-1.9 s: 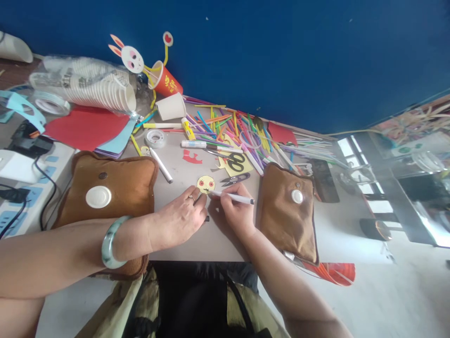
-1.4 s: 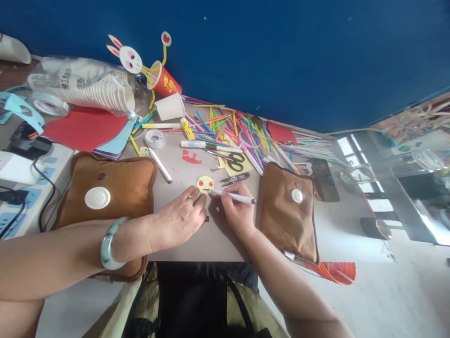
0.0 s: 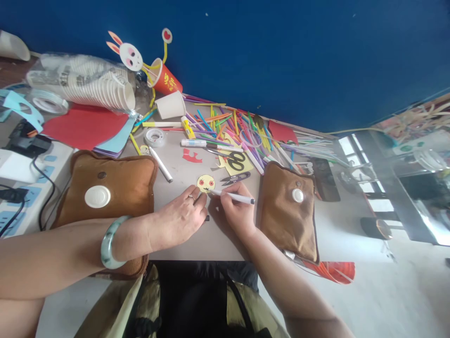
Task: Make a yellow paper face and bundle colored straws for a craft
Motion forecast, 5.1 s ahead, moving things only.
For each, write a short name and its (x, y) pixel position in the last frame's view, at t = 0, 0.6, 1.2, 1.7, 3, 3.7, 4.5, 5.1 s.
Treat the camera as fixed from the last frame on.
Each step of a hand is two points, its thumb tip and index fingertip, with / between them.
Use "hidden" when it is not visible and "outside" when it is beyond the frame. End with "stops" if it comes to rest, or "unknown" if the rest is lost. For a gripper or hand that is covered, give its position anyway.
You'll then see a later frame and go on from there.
white marker pen: (233, 196) (231, 196) (232, 196) (232, 196) (232, 196) (247, 193) (231, 196) (232, 196)
right hand: (224, 193)/(224, 195) (223, 193)/(223, 196) (222, 193)/(223, 195) (224, 193)/(224, 195) (223, 193)/(224, 195) (240, 187)/(241, 187) (222, 193)/(224, 195) (223, 193)/(224, 195)

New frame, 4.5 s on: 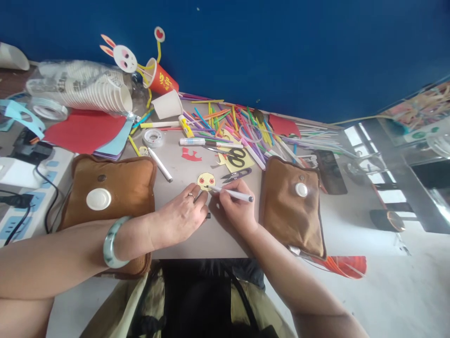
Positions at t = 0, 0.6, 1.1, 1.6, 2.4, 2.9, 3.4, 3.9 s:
white marker pen: (232, 193) (233, 193) (250, 184) (249, 189) (250, 214) (246, 231) (350, 241) (333, 208)
black marker cap: (208, 216) (208, 216) (208, 216) (209, 194) (214, 220) (208, 221) hidden hidden
left hand: (204, 214)/(199, 207) (204, 214)/(199, 208) (208, 212)/(202, 209) (210, 198)/(200, 199) (218, 225)/(203, 218) (211, 221)/(198, 215) (208, 202)/(206, 191) (176, 120)/(172, 107)
right hand: (223, 191)/(225, 193) (224, 191)/(225, 192) (242, 180)/(246, 184) (245, 186)/(250, 190) (244, 216)/(242, 211) (231, 231)/(235, 230) (334, 222)/(340, 218) (338, 210)/(332, 196)

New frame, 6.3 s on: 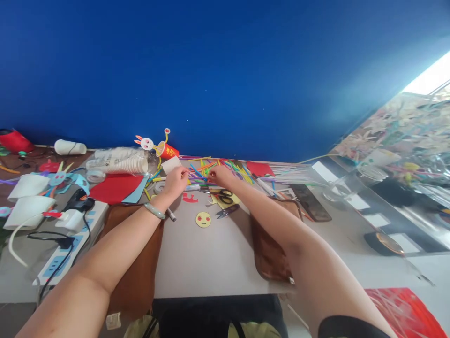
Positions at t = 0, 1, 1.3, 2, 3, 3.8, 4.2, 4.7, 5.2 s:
yellow paper face: (203, 220) (203, 220) (203, 220) (203, 220) (203, 220) (212, 196) (207, 191) (188, 196) (188, 196)
dark thread snips: (228, 211) (228, 211) (228, 211) (228, 211) (228, 211) (228, 211) (228, 211) (221, 213) (201, 208)
bunch of blue and green straws: hidden (181, 165) (183, 166) (187, 169) (197, 174) (187, 173) (182, 171) (180, 170) (179, 167)
left hand: (186, 172)/(189, 174) (178, 156)/(183, 157) (178, 155)/(183, 157) (191, 165)/(190, 167) (199, 169)/(199, 177) (189, 165)/(189, 170) (181, 163)/(182, 167) stops
right hand: (209, 176)/(210, 179) (207, 173)/(210, 174) (205, 177)/(209, 169) unknown

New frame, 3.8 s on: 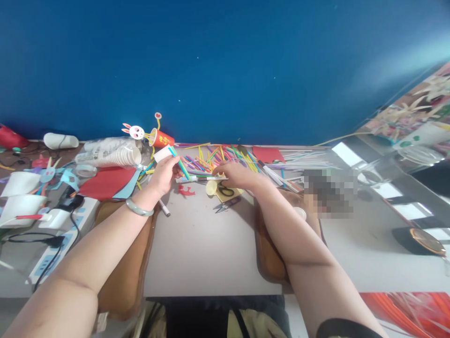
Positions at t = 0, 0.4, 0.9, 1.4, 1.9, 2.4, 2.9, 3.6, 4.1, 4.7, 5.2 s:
yellow paper face: (212, 188) (205, 183) (184, 189) stops
dark thread snips: (227, 205) (227, 205) (220, 206) (197, 202) stops
bunch of blue and green straws: (180, 164) (174, 162) (172, 161) (171, 158) (181, 161) (194, 167) (192, 175) (185, 173) (186, 176) (188, 179) (192, 182)
left hand: (181, 155)/(182, 160) (173, 153)/(174, 157) (171, 151)/(173, 156) (171, 150)/(172, 155) (183, 152)/(186, 156) (191, 158)/(193, 167) (192, 159)/(195, 161) (184, 156)/(184, 157) (187, 160)/(186, 162) (190, 162)/(190, 165) (194, 165)/(194, 168)
right hand: (224, 181)/(213, 177) (207, 185)/(208, 186) (230, 206)/(225, 204) (204, 207)/(202, 203) (197, 165)/(199, 167) (190, 173)/(198, 179) (188, 177)/(194, 184) (246, 149)/(242, 150) (235, 165)/(235, 163) (238, 160)/(236, 160) (223, 146)/(227, 153)

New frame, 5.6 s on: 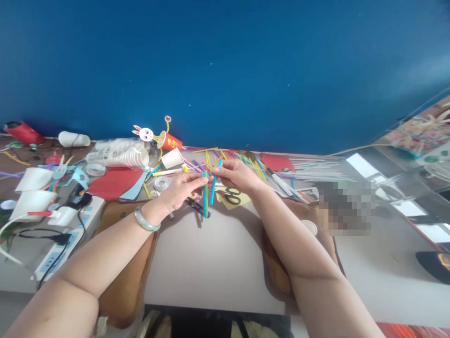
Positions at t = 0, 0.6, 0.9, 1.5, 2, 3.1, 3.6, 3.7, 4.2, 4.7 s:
left hand: (210, 178)/(210, 180) (209, 180)/(206, 185) (209, 180)/(206, 186) (210, 179)/(206, 185) (210, 182)/(203, 185) (211, 186)/(204, 190) (209, 187)/(205, 191) (210, 187)/(205, 191) (210, 185)/(207, 190) (209, 183)/(208, 190)
right hand: (212, 168)/(220, 175) (213, 171)/(211, 171) (215, 165)/(214, 163) (207, 176)/(205, 176) (205, 180)/(203, 176) (207, 178)/(205, 179) (206, 182)/(206, 179) (206, 182)/(206, 179) (203, 178)/(206, 179) (203, 178)/(205, 178)

